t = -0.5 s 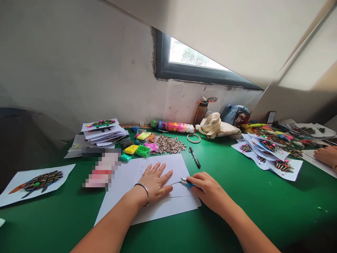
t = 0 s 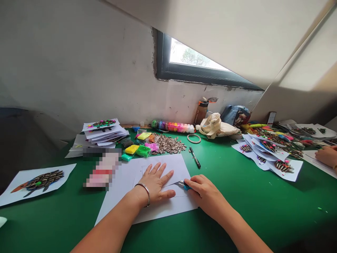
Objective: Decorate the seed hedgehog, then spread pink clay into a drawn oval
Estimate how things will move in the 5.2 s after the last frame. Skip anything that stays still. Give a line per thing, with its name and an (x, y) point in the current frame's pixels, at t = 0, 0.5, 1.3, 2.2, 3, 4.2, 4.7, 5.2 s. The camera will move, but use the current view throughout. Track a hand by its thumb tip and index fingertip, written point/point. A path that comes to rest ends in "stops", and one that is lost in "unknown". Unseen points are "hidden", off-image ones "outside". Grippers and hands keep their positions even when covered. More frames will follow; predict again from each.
blue craft knife: (187, 187) (183, 189) (169, 191) (160, 191) (205, 198) (228, 183) stops
small white paper piece: (162, 174) (162, 174) (162, 174) (162, 174) (162, 174) (160, 173) (158, 172) (154, 174)
right hand: (192, 188)/(183, 182) (187, 191)/(178, 185) (173, 193)/(165, 187) (164, 198)/(158, 191) (213, 200)/(203, 192) (176, 163)/(172, 158) (171, 157)/(166, 156) (156, 171)/(152, 164)

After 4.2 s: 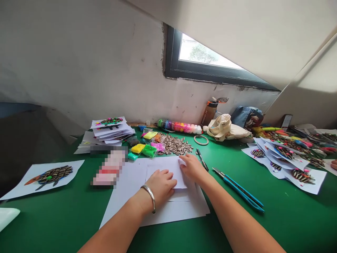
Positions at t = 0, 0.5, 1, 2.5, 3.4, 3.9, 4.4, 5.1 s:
small white paper piece: (166, 174) (164, 173) (161, 175) (162, 177) (162, 175) (166, 173) (170, 175) (170, 166)
right hand: (183, 165)/(179, 159) (178, 158)/(173, 157) (163, 172)/(158, 164) (162, 174)/(163, 162) (166, 179)/(166, 163) (179, 177)/(174, 165) (185, 171)/(181, 168) (185, 164)/(180, 168)

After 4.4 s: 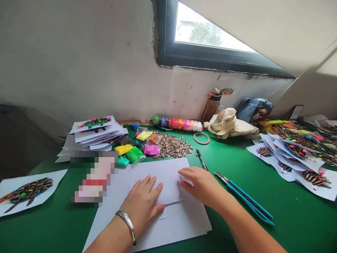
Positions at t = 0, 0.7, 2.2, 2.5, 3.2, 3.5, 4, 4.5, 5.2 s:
black pen: (202, 161) (202, 161) (185, 167) (180, 170) (189, 164) (175, 178) stops
left hand: (159, 204)/(163, 186) (147, 181)/(147, 164) (156, 195)/(159, 182) (157, 197)/(161, 182) (151, 198)/(154, 180) (151, 198)/(154, 180) (148, 195)/(152, 188) (151, 195)/(153, 197) (152, 196)/(154, 198)
right hand: (183, 181)/(178, 176) (182, 175)/(177, 179) (173, 167)/(175, 163) (169, 167)/(166, 165) (176, 162)/(177, 164) (164, 179)/(164, 181) stops

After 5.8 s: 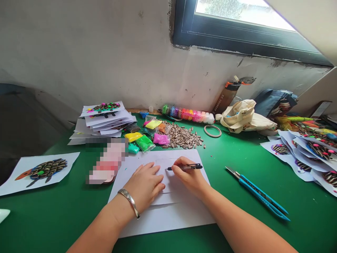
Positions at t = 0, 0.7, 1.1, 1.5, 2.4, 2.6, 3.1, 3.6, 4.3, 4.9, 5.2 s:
black pen: (184, 167) (188, 166) (192, 164) (198, 162) (211, 166) (214, 169) (216, 170) (199, 175) (186, 175) (198, 173) (205, 167)
right hand: (175, 167)/(175, 171) (178, 164)/(179, 170) (183, 162)/(184, 168) (189, 161)/(191, 166) (201, 164)/(202, 169) (203, 166)/(205, 172) (204, 167)/(207, 173) (186, 173)/(186, 177) (175, 174)/(176, 178) (188, 174)/(190, 178) (196, 170)/(197, 173)

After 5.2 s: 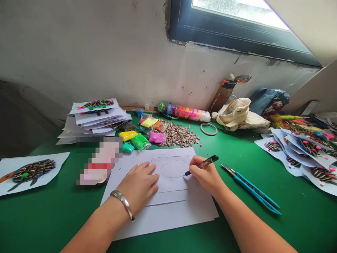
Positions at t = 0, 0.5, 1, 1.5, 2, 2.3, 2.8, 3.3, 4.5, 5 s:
black pen: (201, 165) (206, 160) (208, 157) (212, 155) (181, 181) (179, 179) (179, 180) (178, 184) (183, 181) (183, 181)
right hand: (192, 168)/(193, 172) (198, 164)/(199, 167) (200, 161)/(200, 164) (202, 156)/(205, 160) (169, 181)/(166, 176) (169, 177)/(166, 175) (168, 178)/(166, 176) (166, 182)/(163, 181) (171, 179)/(169, 179) (171, 178)/(169, 179)

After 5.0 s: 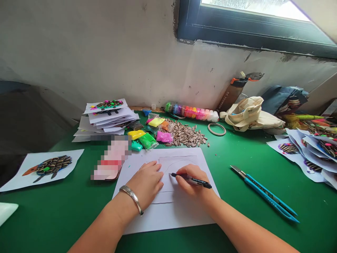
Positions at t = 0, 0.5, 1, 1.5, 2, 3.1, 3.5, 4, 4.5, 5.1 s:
black pen: (191, 180) (188, 181) (186, 182) (186, 180) (186, 180) (204, 181) stops
left hand: (161, 181)/(162, 184) (161, 181)/(162, 182) (161, 181)/(163, 181) (161, 181)/(163, 181) (160, 181)/(163, 181) (161, 181)/(163, 182) (164, 184)/(168, 172) stops
right hand: (179, 177)/(177, 177) (176, 179)/(174, 179) (173, 181)/(172, 181) (173, 179)/(171, 179) (173, 181)/(171, 179) (191, 178)/(188, 178) (191, 177)/(188, 179) stops

